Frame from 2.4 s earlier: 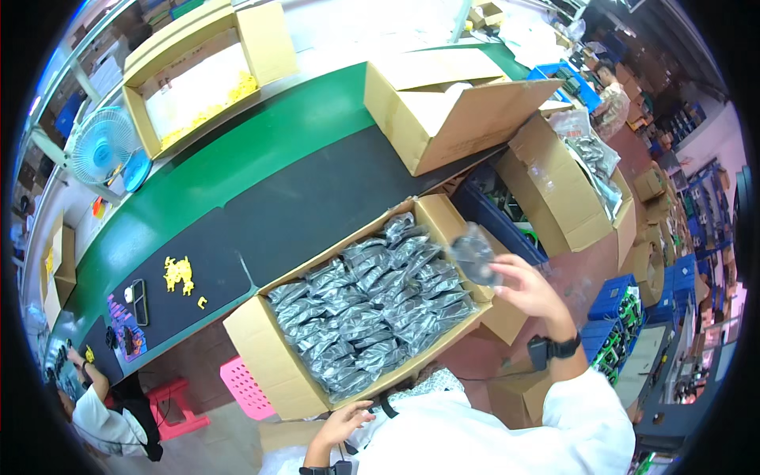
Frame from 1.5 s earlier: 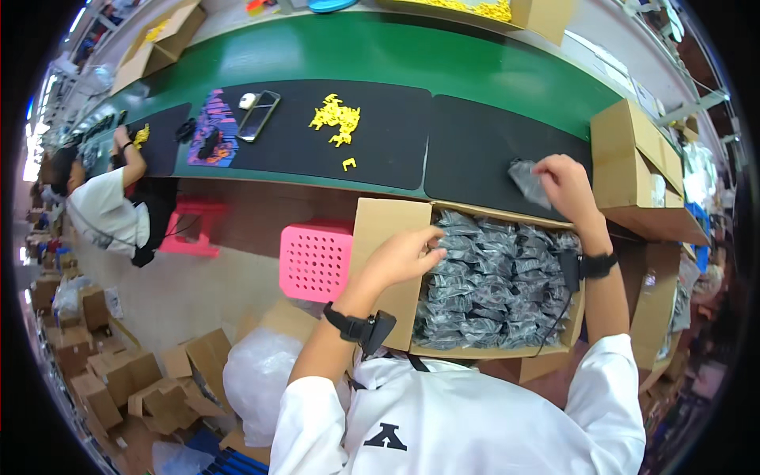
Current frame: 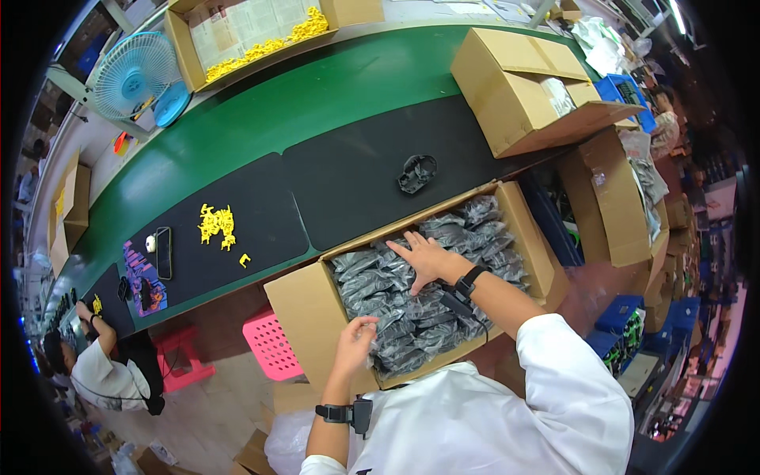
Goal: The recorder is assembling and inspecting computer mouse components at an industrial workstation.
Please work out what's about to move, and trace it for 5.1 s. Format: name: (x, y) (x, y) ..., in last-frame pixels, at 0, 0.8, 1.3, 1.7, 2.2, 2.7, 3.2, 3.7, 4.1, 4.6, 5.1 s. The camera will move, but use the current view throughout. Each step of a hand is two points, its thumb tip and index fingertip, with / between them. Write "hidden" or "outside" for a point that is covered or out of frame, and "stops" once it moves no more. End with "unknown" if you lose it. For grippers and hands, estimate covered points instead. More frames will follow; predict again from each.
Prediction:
bunch of bagged black mouse shells: (416, 267) (416, 267) (408, 275) (417, 282) (394, 234) (383, 200) (385, 197) (387, 197) (384, 195) (397, 205) (397, 205)
wad of clear plastic bags: hidden hidden hidden hidden hidden (332, 206) (351, 227) (362, 222) (361, 219) (369, 203) (365, 271)
left hand: (373, 326)/(376, 321) (367, 321)/(370, 317) (371, 281)/(367, 278) (389, 274)/(388, 274) (375, 244)/(370, 220) (332, 225)/(333, 227) (334, 206)/(329, 199) (352, 203)/(347, 207) (354, 196)/(338, 171) (355, 184)/(353, 177) (351, 267)/(348, 253)
right hand: (418, 292)/(391, 241) (409, 277)/(392, 248) (413, 273)/(408, 247) (425, 270)/(424, 263) (418, 200)/(411, 200) (409, 179)/(407, 183) (405, 224)/(403, 213) (413, 214)/(410, 203) (423, 192)/(424, 188) (443, 171)/(436, 168) (418, 264)/(401, 239)

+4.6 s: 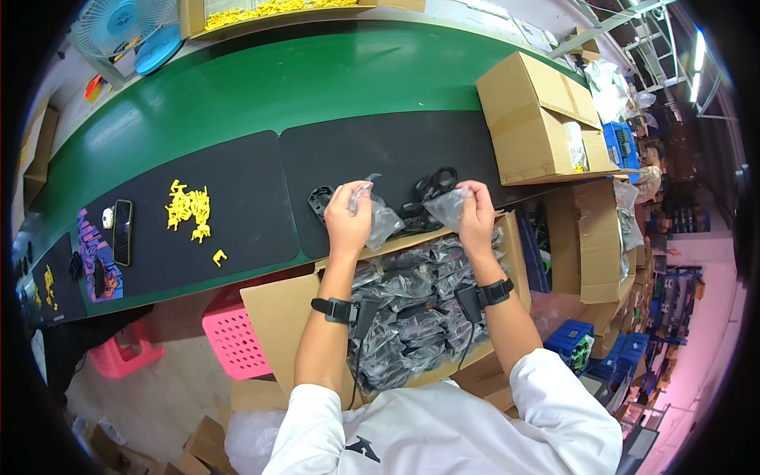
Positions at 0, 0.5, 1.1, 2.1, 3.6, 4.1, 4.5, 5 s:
wad of clear plastic bags: (379, 217) (361, 291) (330, 328) (339, 334) (333, 352) (353, 363) (328, 378) (335, 401)
bagged black mouse shells: hidden hidden hidden (409, 185) (393, 170) (389, 162) stops
left hand: (366, 192)/(364, 184) (346, 284)/(345, 268) (313, 303)/(312, 293) (324, 303)/(323, 295) (320, 321)/(322, 314) (331, 334)/(334, 300) (298, 360)/(306, 358) (334, 375)/(331, 361)
right hand: (464, 198)/(457, 193) (404, 280)/(391, 252) (410, 248)/(408, 234) (431, 165)/(425, 160) (379, 208)/(377, 201) (339, 341)/(339, 338) (362, 338)/(350, 317) (339, 309)/(315, 277)

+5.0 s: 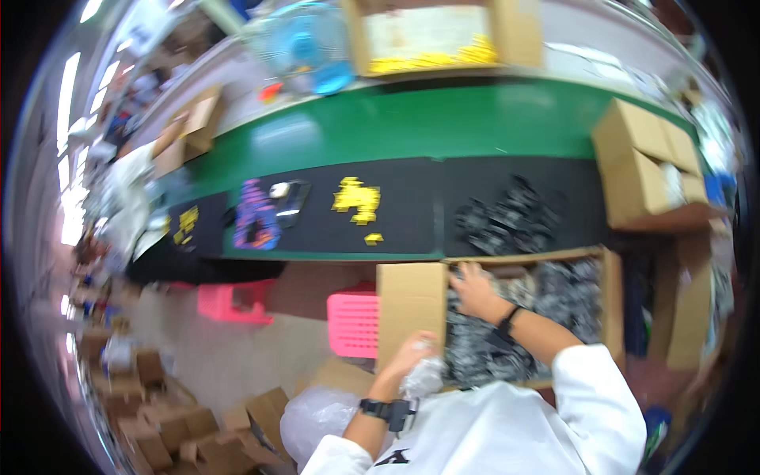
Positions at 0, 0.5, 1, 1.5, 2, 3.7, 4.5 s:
wad of clear plastic bags: (423, 375) (450, 365) (436, 348) (477, 278) (472, 231) (508, 222) (512, 218)
bunch of bagged black mouse shells: (463, 291) (484, 288) (500, 293) (514, 245) (525, 241) (544, 223) (530, 235)
left hand: (435, 352)/(438, 341) (465, 341)/(464, 345) (442, 322)/(445, 315) (476, 237)/(475, 232) (470, 224)/(462, 225) (512, 205)/(507, 200) (521, 196)/(514, 193)
right hand: (462, 306)/(452, 274) (489, 301)/(483, 269) (504, 284)/(501, 265) (539, 240)/(525, 235) (544, 234)/(534, 229) (565, 215)/(556, 210) (573, 221)/(569, 216)

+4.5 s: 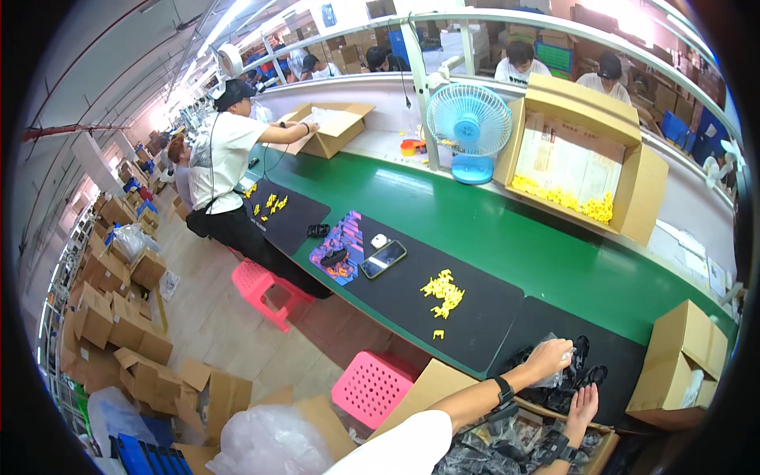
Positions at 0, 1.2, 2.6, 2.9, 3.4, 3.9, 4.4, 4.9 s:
wad of clear plastic bags: (553, 370) (545, 360) (492, 421) (498, 443) (518, 452) (522, 444) (514, 440) (501, 446)
bunch of bagged black mouse shells: (558, 389) hidden (535, 375) stops
left hand: (570, 355)/(566, 350) (562, 336)/(559, 339) (502, 395)/(511, 387) (507, 463)/(521, 441) (539, 435)/(542, 429) (543, 437)/(556, 417) (538, 433)/(549, 420) (520, 444)/(538, 418)
right hand: (596, 389)/(595, 383) (548, 379)/(570, 357) (487, 421)/(517, 400) (480, 439)/(490, 430) (540, 471)/(542, 469) (536, 465)/(539, 473) (535, 457)/(530, 463) (531, 452)/(531, 449)

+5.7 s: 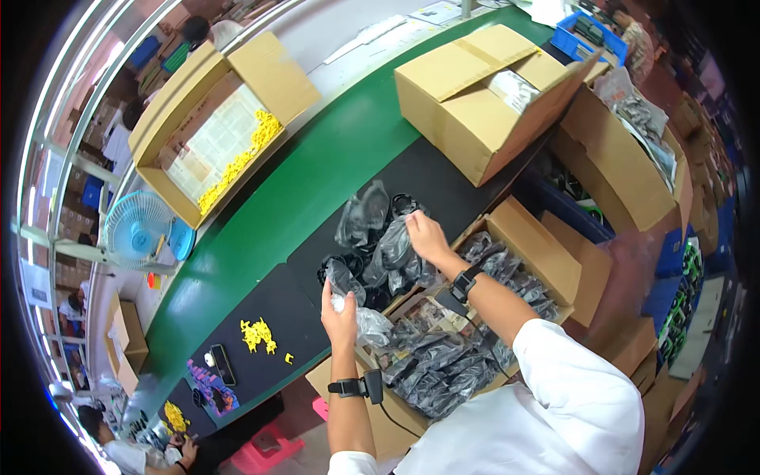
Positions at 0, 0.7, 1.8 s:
wad of clear plastic bags: (368, 325) (372, 351) (363, 372)
bunch of bagged black mouse shells: (394, 249) (385, 250) (358, 258)
bagged black mouse shell: (374, 204) (364, 186) (364, 186)
bagged black mouse shell: (354, 224) (333, 215) (333, 215)
bagged black mouse shell: (343, 279) (351, 306) (346, 331)
bunch of clear plastic bags: hidden (421, 209) (444, 199)
left hand: (352, 294)/(331, 277) (355, 322)/(338, 305) (346, 351)/(333, 336)
right hand: (408, 215)/(413, 222) (417, 189)/(432, 194) (448, 164)/(459, 164)

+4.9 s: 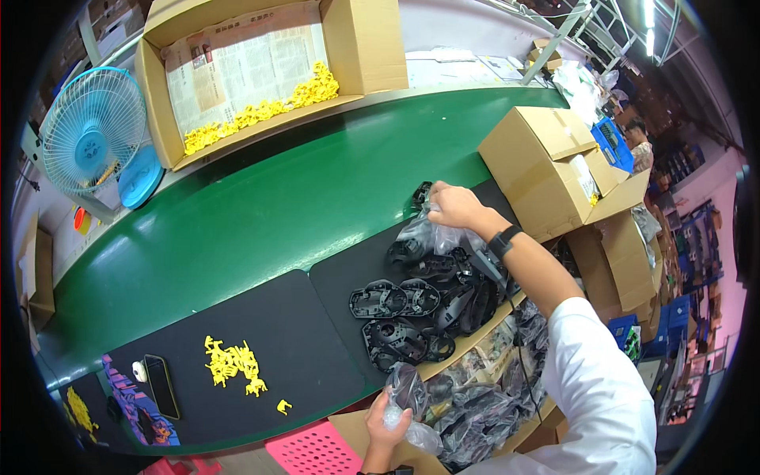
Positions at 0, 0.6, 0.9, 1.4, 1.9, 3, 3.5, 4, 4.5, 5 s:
wad of clear plastic bags: (417, 432) (411, 424) (428, 440) (408, 415) (462, 460) (498, 435) (493, 395) (498, 407) (499, 415) (504, 416)
bagged black mouse shell: (407, 388) (399, 375) (441, 393) (440, 349) hidden hidden hidden hidden hidden hidden
bunch of clear plastic bags: (451, 237) (479, 267) (486, 384) (475, 349) (497, 438) hidden hidden hidden hidden hidden
bunch of bagged black mouse shells: hidden hidden hidden hidden hidden (511, 387) (515, 371) (521, 387) (516, 383) (514, 381)
left hand: (410, 409)/(389, 390) (400, 395)/(383, 376) (430, 407)/(419, 380) (391, 390)/(386, 375) (419, 445)/(422, 438) (499, 406)/(500, 395) (505, 371)/(489, 359) (509, 390)/(496, 374) (508, 397)/(492, 386) (513, 399)/(501, 386)
right hand: (434, 218)/(439, 212) (477, 253)/(474, 240) (458, 371)/(437, 356) (448, 322)/(444, 311) (491, 427)/(480, 423) (531, 401)/(535, 390) (510, 400)/(523, 377) (523, 391)/(529, 392) (508, 394)/(532, 372) (509, 387)/(521, 371)

